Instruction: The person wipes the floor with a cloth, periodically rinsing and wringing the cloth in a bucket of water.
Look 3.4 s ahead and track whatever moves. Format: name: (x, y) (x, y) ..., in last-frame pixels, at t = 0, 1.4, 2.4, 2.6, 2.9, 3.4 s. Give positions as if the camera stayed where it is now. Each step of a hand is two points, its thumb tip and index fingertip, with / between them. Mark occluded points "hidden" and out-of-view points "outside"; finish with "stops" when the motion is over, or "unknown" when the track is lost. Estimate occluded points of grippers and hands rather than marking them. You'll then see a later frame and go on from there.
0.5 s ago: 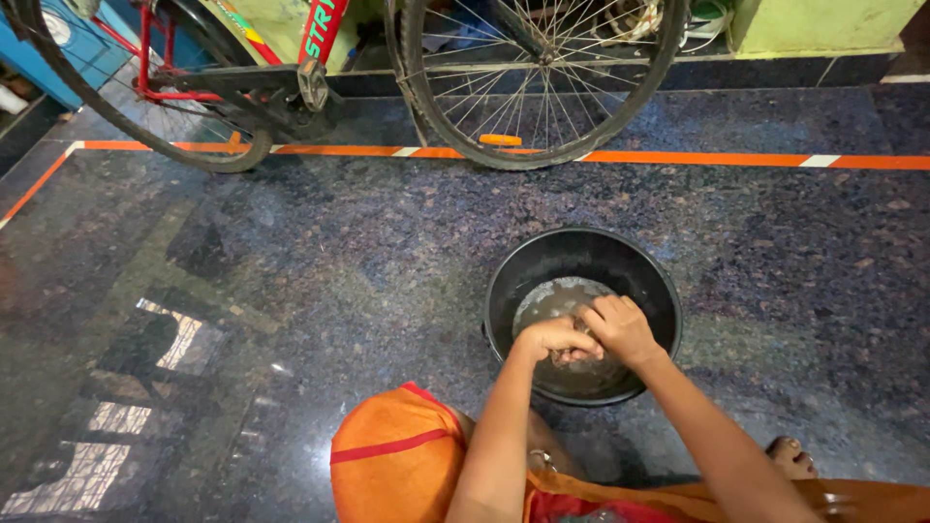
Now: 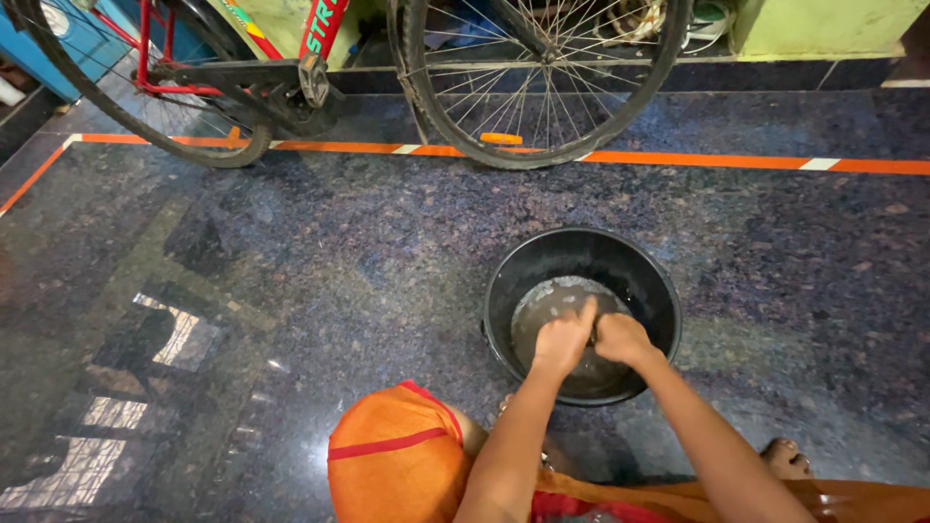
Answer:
dark wet cloth: (593, 333) (590, 325) (580, 288) (586, 327) (591, 326) (584, 337)
left hand: (581, 334)/(588, 303) (589, 336)/(585, 326) (581, 310)/(577, 299) (591, 344)/(585, 335) (589, 344)/(587, 329) (574, 340)/(573, 321)
right hand: (603, 342)/(602, 336) (600, 320)/(590, 308) (602, 309)/(587, 280) (590, 324)/(578, 305) (597, 323)/(597, 317) (594, 338)/(594, 328)

